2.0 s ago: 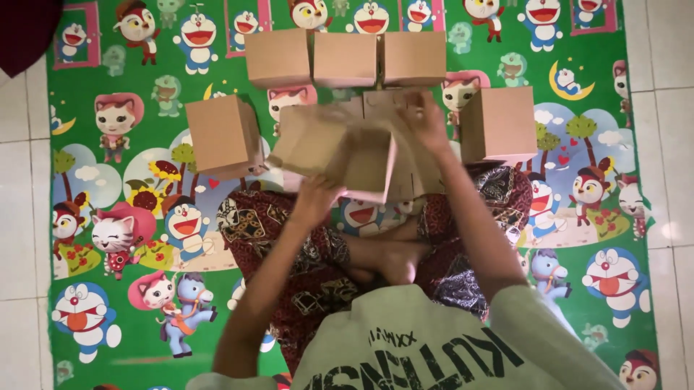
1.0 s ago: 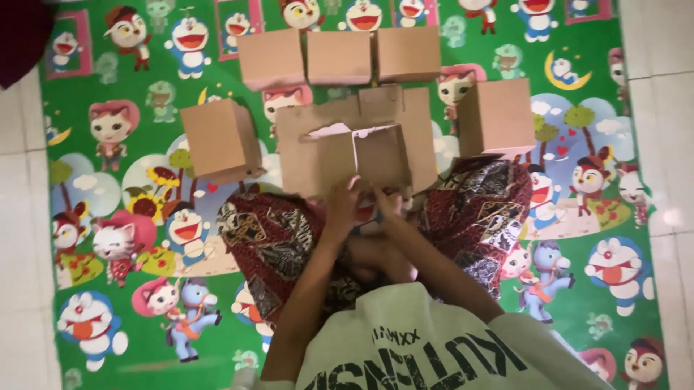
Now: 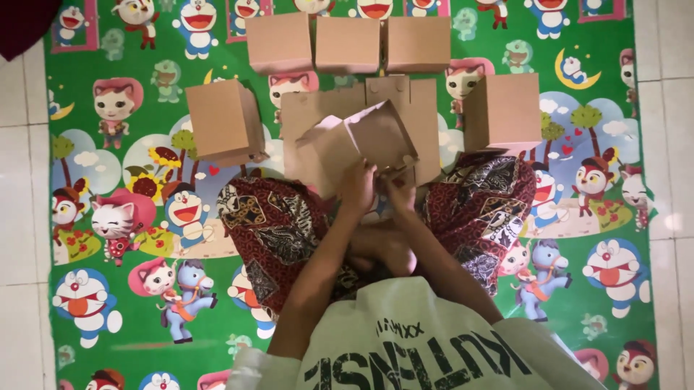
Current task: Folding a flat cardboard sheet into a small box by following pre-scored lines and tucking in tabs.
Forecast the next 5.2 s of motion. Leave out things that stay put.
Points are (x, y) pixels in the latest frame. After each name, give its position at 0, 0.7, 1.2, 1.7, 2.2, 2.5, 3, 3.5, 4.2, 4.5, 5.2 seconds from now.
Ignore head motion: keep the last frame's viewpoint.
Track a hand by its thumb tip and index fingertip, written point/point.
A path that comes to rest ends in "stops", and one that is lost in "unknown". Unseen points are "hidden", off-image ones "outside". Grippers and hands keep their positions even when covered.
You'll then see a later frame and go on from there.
small brown cardboard box: (364, 141) (355, 145) (359, 144) (363, 142) (363, 138) (367, 135) (366, 132) (377, 139) (379, 139) (384, 139) (386, 111)
left hand: (376, 169)/(372, 169) (376, 172)/(377, 166) (377, 179)/(386, 170) (379, 169)/(379, 173) (329, 188)/(329, 172) (334, 182)/(330, 175) (357, 183)/(349, 184) (360, 195)/(362, 187) (375, 201)/(379, 183) (380, 215)/(384, 183) (367, 165)/(358, 160)
right hand: (381, 173)/(393, 173) (379, 172)/(384, 175) (381, 172)/(383, 173) (410, 156)/(411, 159) (404, 168)/(407, 151) (353, 203)/(361, 196) (363, 191)/(368, 187) (367, 194)/(373, 191) (371, 195)/(379, 193) (377, 193)/(386, 189) (401, 169)/(409, 133)

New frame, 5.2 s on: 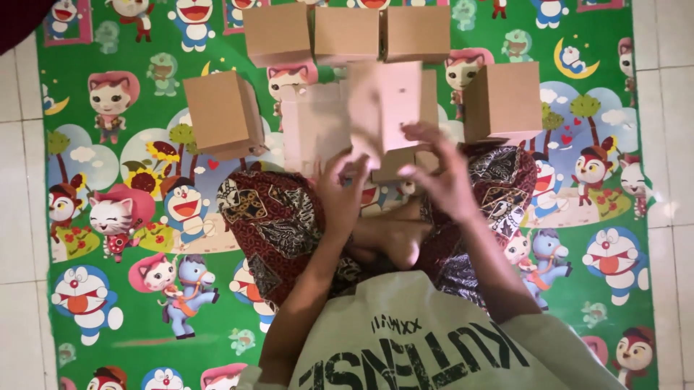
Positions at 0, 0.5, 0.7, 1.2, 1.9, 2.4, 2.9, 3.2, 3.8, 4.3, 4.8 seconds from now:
small brown cardboard box: (385, 108) (364, 170) (363, 160) (364, 174) (357, 169) (359, 152) (357, 133) (355, 133) (352, 115) (352, 133) (354, 146)
left hand: (367, 164)/(357, 159) (377, 160)/(370, 155) (374, 160)/(368, 153) (383, 170)/(374, 165) (378, 160)/(372, 156) (381, 130)/(376, 134) (325, 129)/(304, 109) (315, 104)/(308, 97) (328, 140)/(319, 137) (334, 142)/(318, 131) (329, 128)/(308, 120)
right hand: (400, 167)/(408, 130) (379, 175)/(389, 144) (388, 171)/(391, 155) (392, 164)/(392, 159) (383, 162)/(379, 156) (377, 144)/(384, 132) (394, 95)/(392, 87) (382, 89)/(384, 85) (373, 131)/(384, 122) (375, 135)/(390, 129) (386, 104)/(386, 108)

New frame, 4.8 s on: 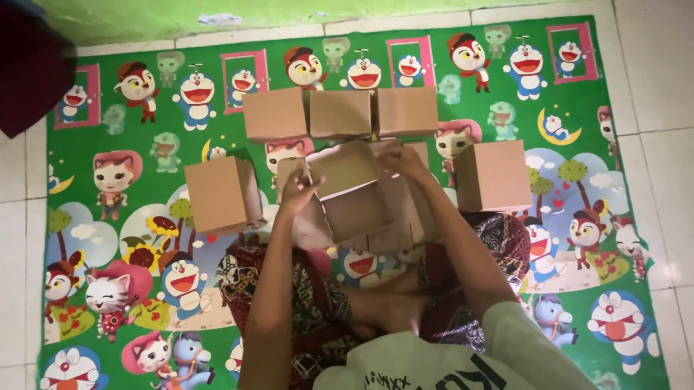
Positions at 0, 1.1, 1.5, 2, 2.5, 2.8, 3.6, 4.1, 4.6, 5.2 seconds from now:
small brown cardboard box: (350, 195) (355, 228) (352, 223) (356, 222) (352, 213) (347, 210) (307, 117) (254, 65) (250, 70) (250, 70)
flat pre-scored cardboard sheet: (403, 204) (403, 204) (403, 204) (403, 204) (403, 204) (403, 204) (403, 204) (403, 204) (403, 204) (336, 173)
left hand: (325, 179)/(305, 170) (346, 239)/(331, 190) (345, 216)/(330, 196) (333, 215)/(332, 225) (337, 215)/(328, 216) (336, 219)/(321, 220) (303, 217)/(292, 203) (293, 251)/(301, 236) (282, 249)/(294, 235) (327, 168)/(305, 148)
right hand: (379, 156)/(380, 158) (390, 191)/(379, 171) (379, 200)/(379, 185) (379, 196)/(384, 183) (379, 193)/(383, 182) (376, 196)/(381, 186) (353, 128)/(354, 124) (306, 83)/(315, 86) (315, 88)/(324, 92) (397, 194)/(429, 171)

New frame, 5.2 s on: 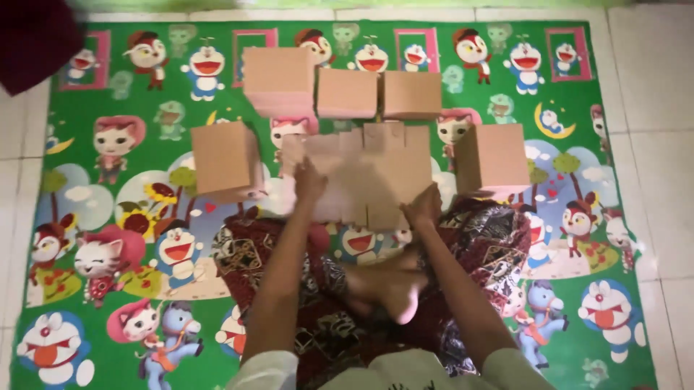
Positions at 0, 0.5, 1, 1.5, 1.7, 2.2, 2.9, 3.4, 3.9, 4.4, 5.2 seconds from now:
flat pre-scored cardboard sheet: (358, 175) (354, 164) (351, 165) (346, 164) (351, 160) (352, 168) (354, 155) (310, 136) (356, 163) (346, 170) (341, 170)
left hand: (328, 174)/(306, 154) (316, 174)/(301, 141) (315, 174)/(301, 141) (316, 169)/(295, 155) (304, 194)/(286, 184) (407, 229)/(384, 214) (365, 201)/(360, 203) (305, 169)/(302, 161) (380, 216)/(400, 200) (378, 230)/(374, 196) (382, 231)/(374, 196)
right hand: (400, 202)/(432, 180) (397, 197)/(429, 175) (396, 195)/(425, 177) (406, 173)/(410, 165) (413, 163)/(411, 149) (404, 164)/(405, 153) (389, 216)/(385, 190) (378, 217)/(375, 199) (432, 154)/(426, 145) (393, 193)/(390, 180) (397, 196)/(387, 181)

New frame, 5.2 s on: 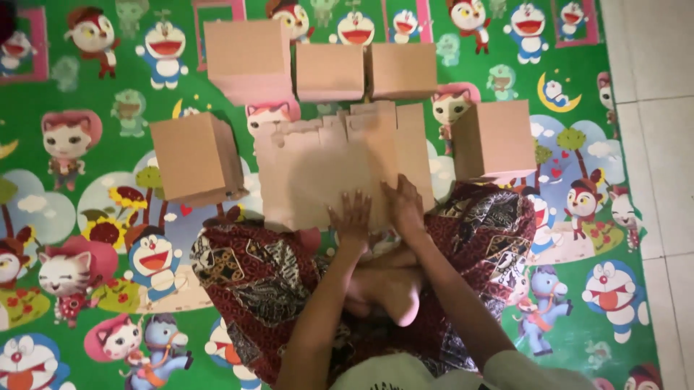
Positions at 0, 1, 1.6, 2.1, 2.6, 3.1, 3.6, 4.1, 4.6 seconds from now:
flat pre-scored cardboard sheet: (331, 171) (324, 172) (360, 161) (355, 162) (357, 161) (353, 165) (357, 165) (344, 153) (345, 153)
left hand: (377, 232)/(368, 195) (374, 221)/(374, 187) (374, 222)/(354, 183) (346, 218)/(328, 203) (363, 209)/(368, 172) (382, 203)/(364, 169) (367, 206)/(361, 170) (361, 198)/(358, 183) (319, 184)/(306, 173)
right hand: (393, 196)/(383, 180) (387, 201)/(395, 191) (425, 171)/(429, 170) (379, 180)/(379, 161) (373, 210)/(373, 191) (382, 142)/(374, 123) (388, 203)/(373, 187) (350, 150)/(347, 131) (372, 162)/(372, 145)

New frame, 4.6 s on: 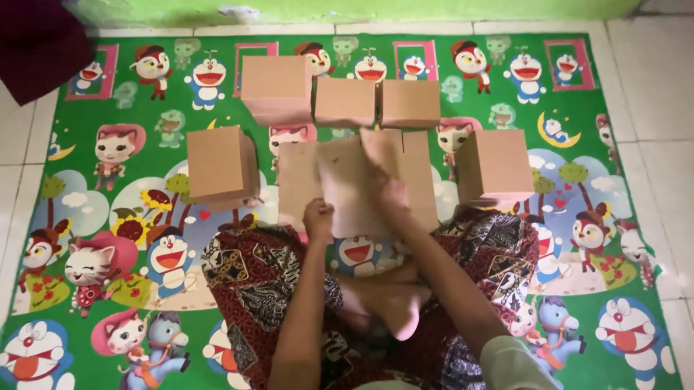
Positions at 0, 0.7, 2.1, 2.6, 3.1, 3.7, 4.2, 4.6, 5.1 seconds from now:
left hand: (333, 207)/(322, 198) (327, 185)/(321, 162) (300, 181)/(309, 158) (311, 176)/(311, 159) (315, 186)/(309, 157) (311, 223)/(293, 209) (311, 226)/(293, 220) (310, 212)/(303, 205) (318, 203)/(307, 182)
right hand: (382, 192)/(383, 178) (387, 193)/(391, 166) (391, 190)/(396, 169) (397, 189)/(399, 170) (396, 191)/(399, 173) (396, 202)/(403, 183) stops

